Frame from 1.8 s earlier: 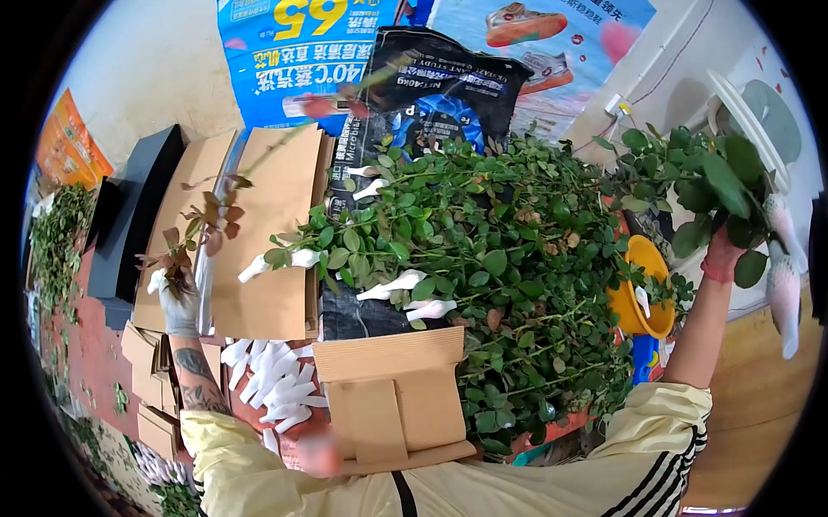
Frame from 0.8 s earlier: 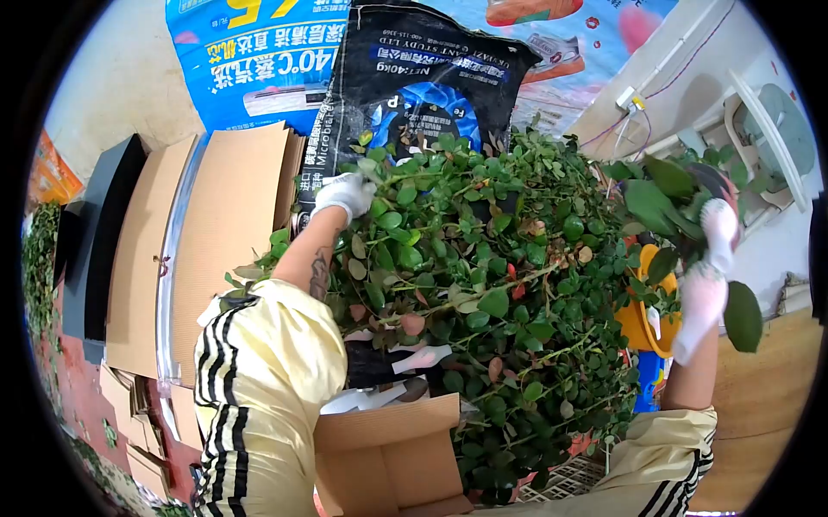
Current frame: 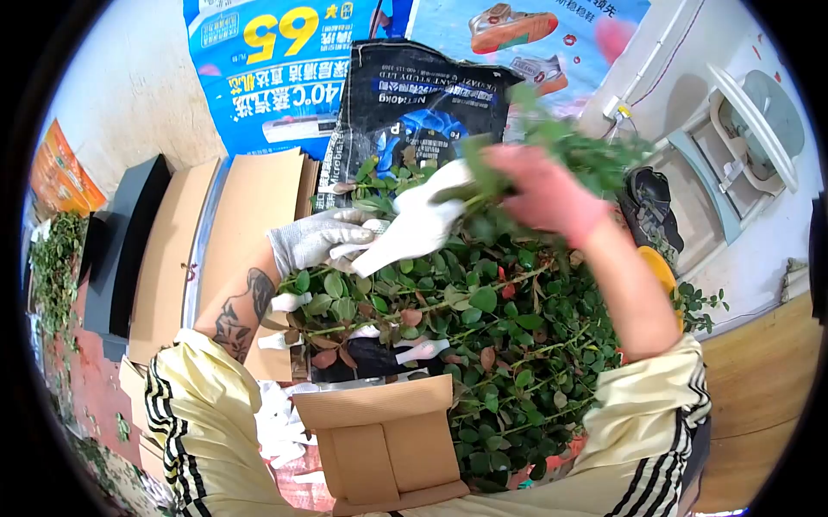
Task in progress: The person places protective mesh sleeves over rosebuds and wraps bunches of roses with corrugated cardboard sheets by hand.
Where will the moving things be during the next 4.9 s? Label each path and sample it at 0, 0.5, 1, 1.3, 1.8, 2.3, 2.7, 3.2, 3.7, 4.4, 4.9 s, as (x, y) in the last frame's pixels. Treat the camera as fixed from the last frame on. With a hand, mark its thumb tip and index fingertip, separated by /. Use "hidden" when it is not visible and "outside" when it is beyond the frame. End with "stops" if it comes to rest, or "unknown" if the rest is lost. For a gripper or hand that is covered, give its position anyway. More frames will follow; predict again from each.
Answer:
bunch of roses with mesh-sleeved buds: (507, 184) (546, 161) (750, 164) (784, 157) (539, 367) outside outside outside (750, 94) (434, 439) (419, 467)
left hand: (370, 232)/(386, 226) (386, 277)/(383, 241) (383, 297)/(378, 277) (385, 274)/(383, 247) unknown
right hand: (508, 197)/(479, 160) (541, 168)/(542, 129) (780, 175)/(788, 166) unknown

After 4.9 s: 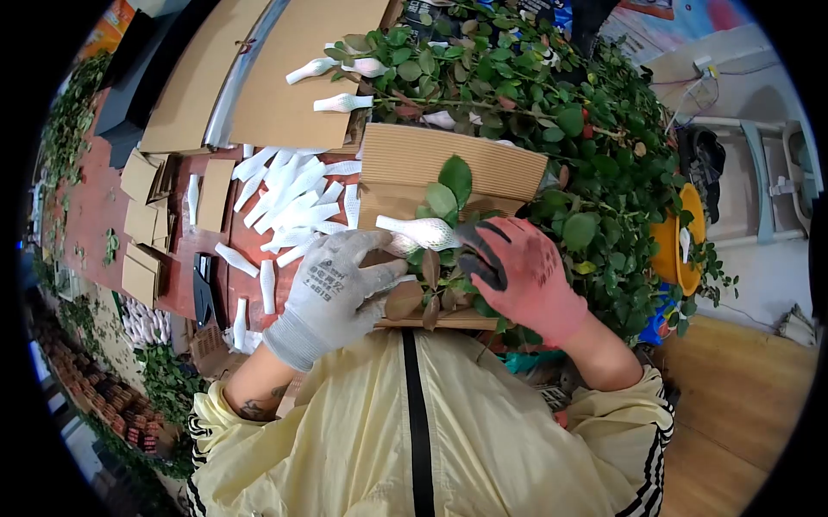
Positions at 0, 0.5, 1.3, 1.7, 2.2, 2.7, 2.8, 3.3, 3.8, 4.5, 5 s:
bunch of roses with mesh-sleeved buds: (498, 248) (493, 251) (481, 250) (479, 247) (490, 252) stops
left hand: (387, 300)/(397, 270) (377, 267)/(382, 235) (393, 281)/(410, 252) (387, 272)/(419, 255) (397, 300)/(423, 261) (396, 308)/(403, 269) (398, 307)/(401, 268) (395, 285)/(404, 261) (384, 282)/(385, 262) (347, 298)/(341, 290) (378, 328)/(390, 295)
right hand: (480, 275)/(480, 232) (475, 300)/(467, 273) (455, 302)/(437, 276) (456, 311)/(431, 287) (474, 312)/(461, 301) (450, 258)/(446, 224) (445, 261)/(440, 228) (436, 316)/(425, 278) (438, 309)/(434, 287) stops

